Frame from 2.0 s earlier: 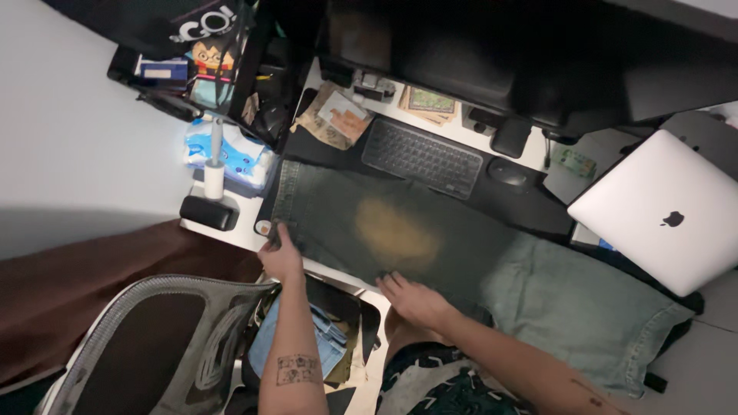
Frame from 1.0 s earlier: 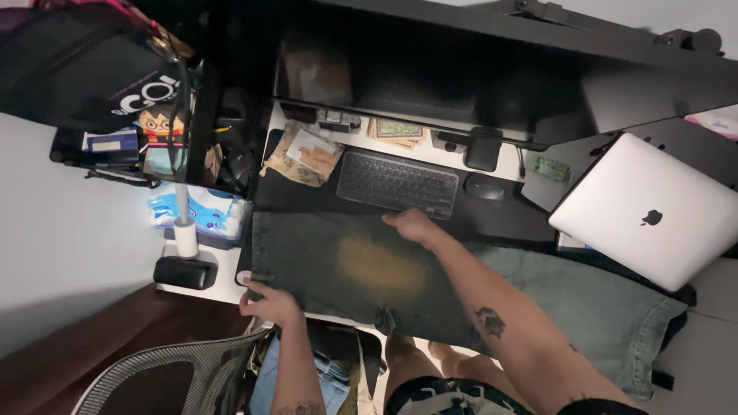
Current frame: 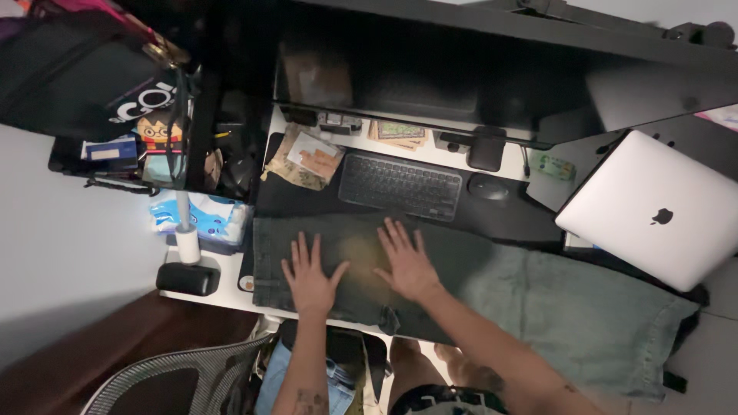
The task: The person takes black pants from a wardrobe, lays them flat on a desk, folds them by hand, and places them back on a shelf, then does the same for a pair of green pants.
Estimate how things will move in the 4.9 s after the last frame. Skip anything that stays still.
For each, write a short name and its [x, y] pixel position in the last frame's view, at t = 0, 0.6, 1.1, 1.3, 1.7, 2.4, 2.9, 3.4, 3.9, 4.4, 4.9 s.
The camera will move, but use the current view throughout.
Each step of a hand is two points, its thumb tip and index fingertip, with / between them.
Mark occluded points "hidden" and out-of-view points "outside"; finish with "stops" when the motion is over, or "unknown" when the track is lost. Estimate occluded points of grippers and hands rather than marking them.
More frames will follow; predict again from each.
green denim pants: [461, 282] [469, 287] [489, 288] [497, 286] [510, 291] [556, 309] [529, 311] [524, 308] [552, 319] [547, 318] [554, 319]
left hand: [348, 265]/[319, 237] [368, 267]/[335, 241] [477, 283]/[457, 229] [479, 281]/[458, 230] [482, 277]/[462, 229] [551, 285]/[529, 251] [664, 367]/[681, 343] [660, 397]/[679, 340] [704, 369]/[670, 328] [658, 331]/[640, 339] [677, 338]/[657, 342]
right hand: [376, 269]/[381, 231] [488, 275]/[494, 252] [600, 265]/[607, 258] [604, 257]/[613, 245] [665, 291]/[683, 289] [714, 325]/[726, 328] [689, 360]/[688, 354] [671, 381]/[678, 387] [682, 399]/[697, 403] outside/[673, 407] [685, 404]/[692, 382]

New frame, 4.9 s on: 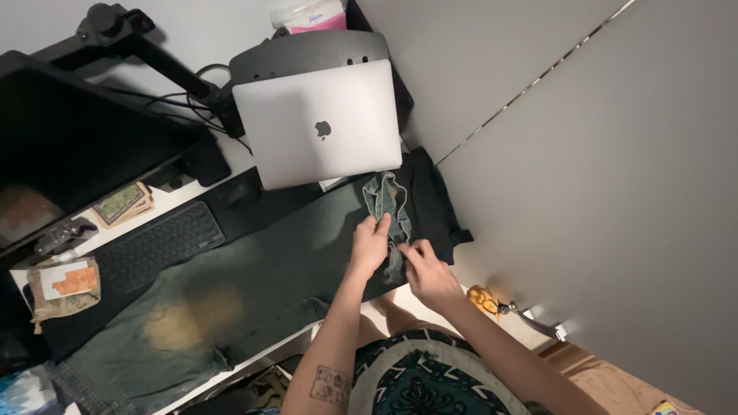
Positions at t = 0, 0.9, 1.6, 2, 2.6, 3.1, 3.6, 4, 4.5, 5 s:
green denim pants: [263, 284] [268, 281] [242, 293] [141, 358] [94, 399] [128, 377] [133, 368] [139, 363] [143, 360] [207, 307]
left hand: [389, 214]/[389, 225] [411, 204]/[410, 180] [394, 236]/[363, 216] [200, 320]/[184, 307] [21, 407]/[39, 400] [40, 387]/[39, 398] [18, 401]/[23, 396] [41, 406]/outside [51, 400]/[48, 407] [113, 338]/[116, 342]
right hand: [406, 266]/[401, 245] [443, 247]/[442, 258] [358, 311]/[355, 297] outside/[188, 410] outside [147, 314]/[160, 284] [166, 295]/[179, 273] [185, 290]/[196, 263] [198, 280]/[209, 269] [254, 226]/[267, 217]

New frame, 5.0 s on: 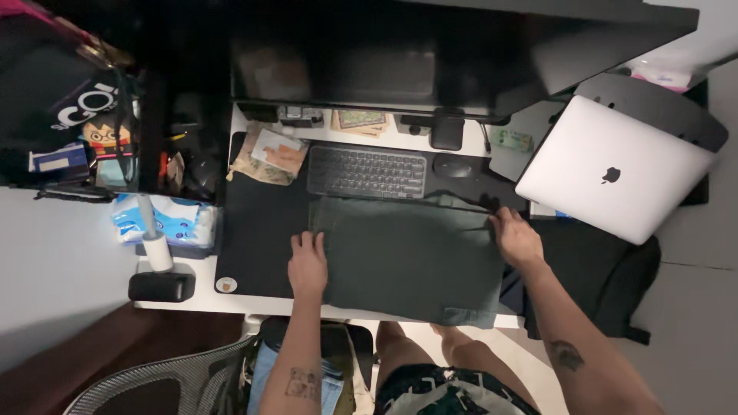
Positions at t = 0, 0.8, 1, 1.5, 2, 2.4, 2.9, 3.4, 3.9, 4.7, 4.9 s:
green denim pants: [409, 259] [404, 255] [408, 252] [406, 255] [416, 254] [411, 249] [429, 256] [454, 256] [452, 259] [446, 259] [446, 257]
left hand: [321, 235]/[313, 238] [324, 247]/[312, 254] [327, 247]/[314, 242] [328, 279]/[310, 264] [334, 205]/[318, 208] [322, 204]/[313, 208] [451, 217]/[446, 214] [517, 212]/[509, 207] [523, 209]/[515, 204] [505, 214]/[502, 214] [508, 212]/[503, 211]
right hand: [492, 217]/[500, 216] [476, 228]/[488, 212] [442, 268]/[454, 240] [438, 268]/[453, 235] [493, 218]/[495, 207] [491, 211]/[496, 203] [500, 262]/[513, 260] [511, 320]/[514, 313] [507, 323]/[512, 314] [510, 326]/[514, 314] [513, 331]/[515, 316]

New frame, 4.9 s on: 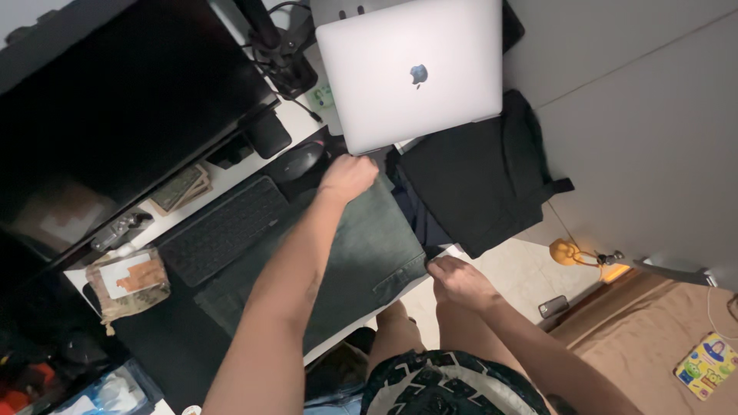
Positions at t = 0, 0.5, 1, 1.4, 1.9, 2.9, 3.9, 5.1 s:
green denim pants: [338, 263] [338, 268] [337, 267] [322, 275] [324, 275] [320, 278] [323, 276] [351, 265]
left hand: [367, 175]/[363, 176] [369, 165]/[360, 168] [372, 160]/[360, 174] [356, 194]/[367, 179] [369, 201]/[371, 198] [362, 226]/[371, 219] [377, 208]/[384, 187] [389, 175]/[380, 171]
right hand: [440, 282]/[432, 268] [442, 283]/[439, 272] [412, 247]/[421, 249] [417, 257]/[426, 257] [419, 263]/[428, 262] [419, 264]/[429, 262] [419, 263]/[428, 257] [398, 198]/[403, 204]

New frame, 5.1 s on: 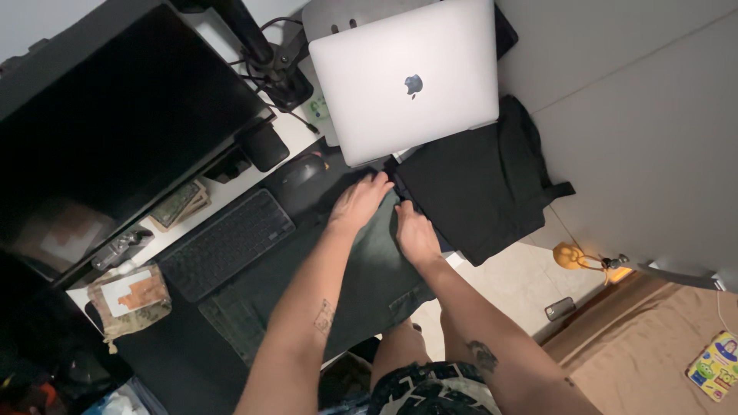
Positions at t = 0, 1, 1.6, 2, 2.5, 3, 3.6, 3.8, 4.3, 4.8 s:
green denim pants: [352, 277] [303, 288] [298, 298] [310, 296] [314, 304] [318, 298] [312, 299] [303, 309] [250, 352] [244, 356]
left hand: [388, 185]/[379, 181] [339, 253]/[323, 224] [309, 253]/[303, 235] [268, 319]/[242, 300] [225, 351]/[212, 359] [231, 353]/[211, 357] [347, 316]/[328, 287] [339, 318]/[328, 290] [303, 354]/[279, 332] [315, 409]/[289, 397]
right hand: [398, 208]/[403, 213] [354, 245]/[356, 206] [369, 253]/[365, 218] [380, 262]/[381, 224] [383, 248]/[404, 232] [374, 242]/[395, 234] [388, 251]/[404, 245] [368, 284]/[375, 253] [283, 405]/[252, 335] [222, 407]/[215, 350]

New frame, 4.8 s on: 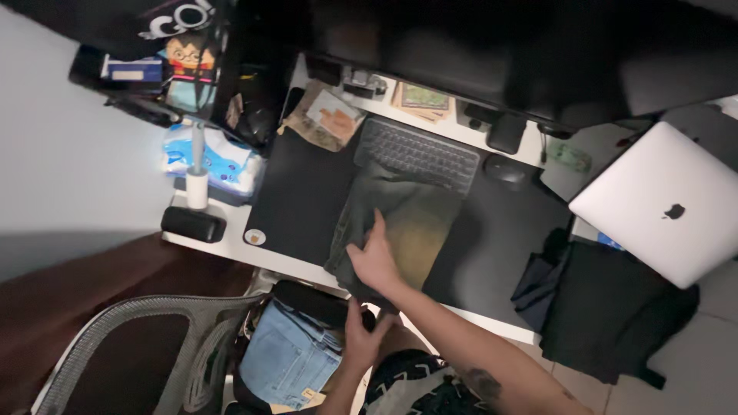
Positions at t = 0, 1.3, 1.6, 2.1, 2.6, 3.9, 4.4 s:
green denim pants: [398, 234] [460, 254] [473, 251] [458, 246] [461, 245] [450, 252] [460, 247]
left hand: [395, 317]/[377, 290] [432, 202]/[408, 199] [438, 192]/[417, 195] [407, 178]/[396, 191] [396, 252]/[387, 259] [383, 283]/[378, 280] [398, 291]/[393, 285]
right hand: [352, 247]/[382, 210] [515, 269]/[514, 269] [523, 215]/[522, 226] [514, 203]/[514, 216] [524, 263]/[519, 272] [502, 300]/[509, 291] [504, 320]/[515, 300]

